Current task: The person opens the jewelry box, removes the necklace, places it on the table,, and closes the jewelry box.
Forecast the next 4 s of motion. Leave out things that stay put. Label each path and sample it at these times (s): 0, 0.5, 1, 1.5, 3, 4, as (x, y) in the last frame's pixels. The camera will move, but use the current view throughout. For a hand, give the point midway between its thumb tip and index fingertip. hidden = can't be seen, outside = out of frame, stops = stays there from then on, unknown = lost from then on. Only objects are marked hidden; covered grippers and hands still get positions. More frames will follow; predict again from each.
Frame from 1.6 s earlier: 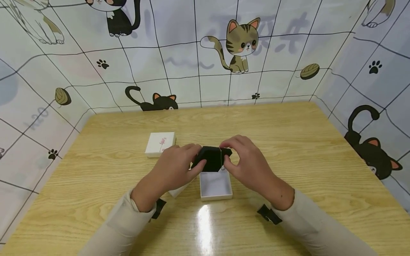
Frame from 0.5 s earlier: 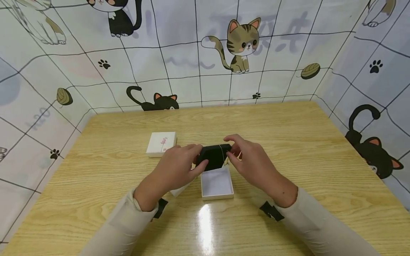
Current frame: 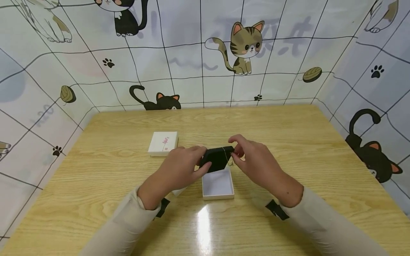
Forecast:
black foam insert: (216, 159) (218, 162) (218, 164) (218, 166) (220, 172) (221, 173)
thin pendant necklace: (227, 156) (229, 159) (230, 161) (232, 162) (235, 166) (237, 166)
left hand: (208, 164) (209, 166) (209, 168) (210, 169) (213, 173) (213, 174)
right hand: (233, 150) (238, 158) (239, 156) (238, 155) (241, 161) (242, 160)

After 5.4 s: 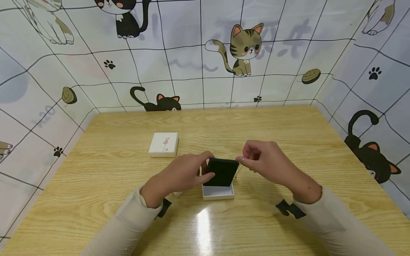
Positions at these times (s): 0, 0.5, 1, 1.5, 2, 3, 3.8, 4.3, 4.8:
thin pendant necklace: (238, 170) (244, 175) (281, 195) hidden (308, 185) (315, 175) (338, 189) (322, 174) (300, 165)
left hand: (215, 171) (212, 167) (210, 157) (249, 167) (263, 169) (270, 201) (271, 199) stops
right hand: (245, 162) (249, 160) (257, 160) (257, 162) (266, 162) (277, 172) (282, 169) (278, 162) (272, 151)

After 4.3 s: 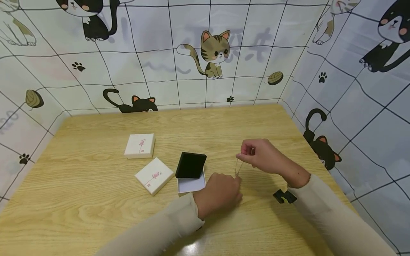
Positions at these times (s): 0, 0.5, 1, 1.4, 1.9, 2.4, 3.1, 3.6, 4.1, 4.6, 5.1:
thin pendant necklace: (238, 167) (234, 160) (228, 151) (227, 150) (224, 149) (218, 138) stops
left hand: (240, 190) (239, 188) (236, 205) (237, 215) (236, 220) (233, 206) (194, 156) (193, 157) (195, 158) (199, 168) (198, 169)
right hand: (243, 158) (240, 147) (235, 140) (234, 138) (232, 138) (224, 137) (209, 155) stops

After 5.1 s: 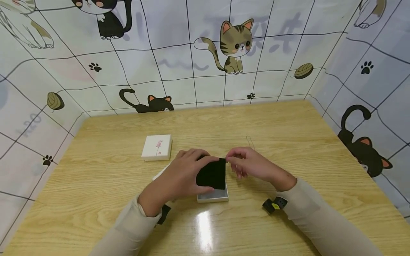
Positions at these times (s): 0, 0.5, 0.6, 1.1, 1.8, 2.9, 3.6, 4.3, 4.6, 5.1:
black foam insert: (211, 174) (211, 182) (211, 182) (213, 183) (213, 184) stops
left hand: (219, 175) (220, 183) (220, 183) (221, 184) (221, 187) stops
right hand: (229, 161) (228, 168) (229, 168) (231, 172) (230, 173) (227, 174) stops

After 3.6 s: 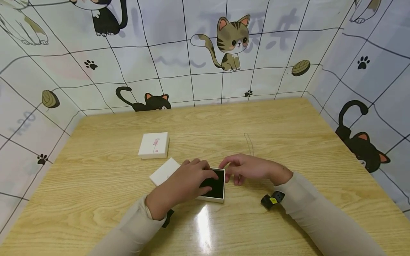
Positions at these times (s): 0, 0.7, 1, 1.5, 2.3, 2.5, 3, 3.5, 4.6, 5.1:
left hand: (216, 186) (217, 187) (216, 187) (216, 186) (212, 183) (212, 184) (213, 183) (213, 183) (211, 180) (210, 176)

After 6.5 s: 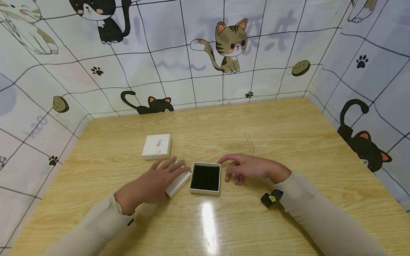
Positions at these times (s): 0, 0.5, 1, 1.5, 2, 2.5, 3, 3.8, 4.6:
white box lid with pink print: (176, 180) (170, 182) (171, 179) (198, 173) (207, 175) stops
white jewelry box base: (205, 178) (205, 178) (205, 178) (205, 178) (205, 178) (205, 178) (215, 185) stops
left hand: (181, 181) (179, 182) (180, 179) (205, 173) (217, 175) stops

